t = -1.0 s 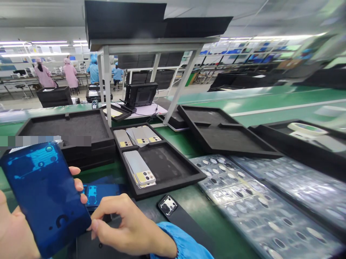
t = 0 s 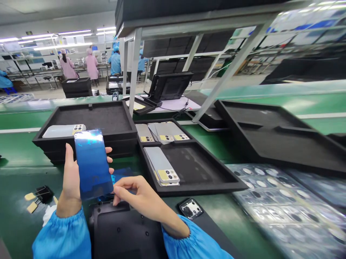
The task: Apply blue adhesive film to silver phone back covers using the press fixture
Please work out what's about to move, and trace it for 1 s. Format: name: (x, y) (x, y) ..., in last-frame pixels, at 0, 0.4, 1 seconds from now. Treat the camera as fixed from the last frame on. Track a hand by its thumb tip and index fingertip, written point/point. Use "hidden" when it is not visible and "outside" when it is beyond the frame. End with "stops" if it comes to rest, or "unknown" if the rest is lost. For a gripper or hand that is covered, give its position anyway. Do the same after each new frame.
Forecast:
right hand: (110, 188)/(114, 201) (112, 188)/(117, 204) (116, 193)/(116, 206)

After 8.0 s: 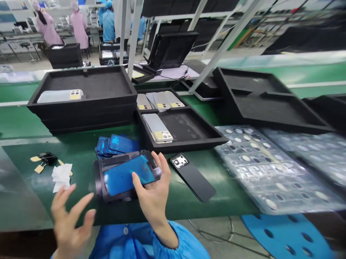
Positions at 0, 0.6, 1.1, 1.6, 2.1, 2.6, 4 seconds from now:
silver phone back cover: (193, 178) (193, 178) (193, 176) (212, 175) (146, 194) hidden (136, 176)
blue adhesive film piece: (130, 175) (129, 175) (129, 175) (131, 172) (135, 168) (135, 168) hidden
left hand: (97, 203)/(99, 189) (110, 199)/(112, 182) (116, 193)/(119, 173) (129, 199)/(125, 175) (138, 184)/(93, 161) (114, 185)/(93, 162) (111, 177)/(84, 160)
right hand: (136, 172)/(157, 154) (151, 172)/(156, 157) (188, 180)/(197, 169) (199, 182)/(216, 168) (171, 209)/(164, 190) unknown

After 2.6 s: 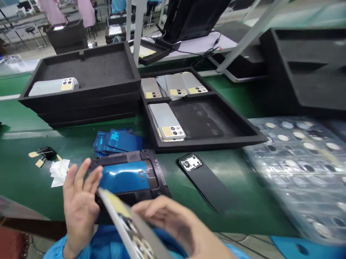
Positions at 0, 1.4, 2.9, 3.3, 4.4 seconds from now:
left hand: (95, 199)/(75, 169) (104, 179)/(79, 158) (103, 181)/(82, 159) (103, 180)/(85, 158) (100, 177)/(84, 156)

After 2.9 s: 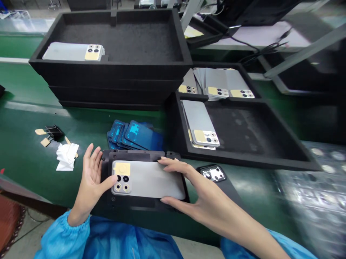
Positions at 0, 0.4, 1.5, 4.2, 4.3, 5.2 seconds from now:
silver phone back cover: (148, 179) (148, 180) (143, 175) (173, 210) (188, 189) hidden
right hand: (166, 192)/(161, 172) (166, 192)/(161, 172) (150, 201)/(154, 165) (198, 194)/(206, 198) unknown

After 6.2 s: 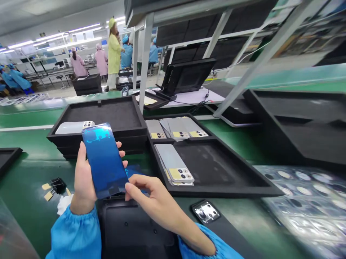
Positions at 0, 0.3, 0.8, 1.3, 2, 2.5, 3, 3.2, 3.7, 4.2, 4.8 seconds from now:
silver phone back cover: (105, 161) (100, 160) (103, 160) (104, 161) (106, 162) (106, 162) (101, 161) (102, 161) (87, 165) (118, 170) (127, 177)
left hand: (85, 143)/(114, 143) (80, 143)/(112, 144) (84, 143)/(116, 145) (88, 143)/(120, 150) (90, 142)/(121, 152) (91, 143)/(122, 152) (77, 144)/(114, 147) (66, 152)/(110, 144) (54, 161)/(90, 147) (128, 175)/(117, 151) unknown
right hand: (124, 185)/(128, 203) (123, 190)/(122, 202) (122, 186)/(123, 201) (117, 188)/(122, 203) (118, 194)/(121, 208) (120, 194)/(123, 204) (119, 189)/(128, 209) (109, 202)/(115, 214) (113, 190)/(124, 197) (121, 196)/(134, 158) (140, 192)/(136, 178)

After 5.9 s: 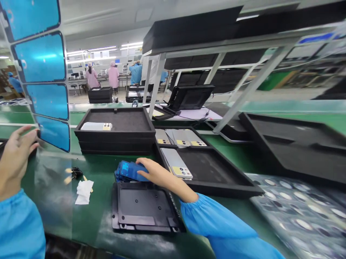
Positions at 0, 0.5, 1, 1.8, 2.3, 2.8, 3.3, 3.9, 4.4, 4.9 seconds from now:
long clear strip of blue films: hidden (29, 99) (37, 122) (47, 153) (70, 135) (61, 137) (72, 135) (80, 130) stops
blue adhesive film piece: hidden (35, 159) (40, 197) (48, 254) outside (64, 254) (71, 249) (155, 193) (149, 197) (148, 199)
right hand: (136, 172)/(133, 165) (85, 200)/(82, 180) (55, 238)/(58, 206) (64, 217)/(66, 223) outside/(43, 251) outside/(48, 248) (91, 246)/(67, 238) (152, 189)/(179, 176) (155, 200)/(174, 183) (219, 215)/(225, 207)

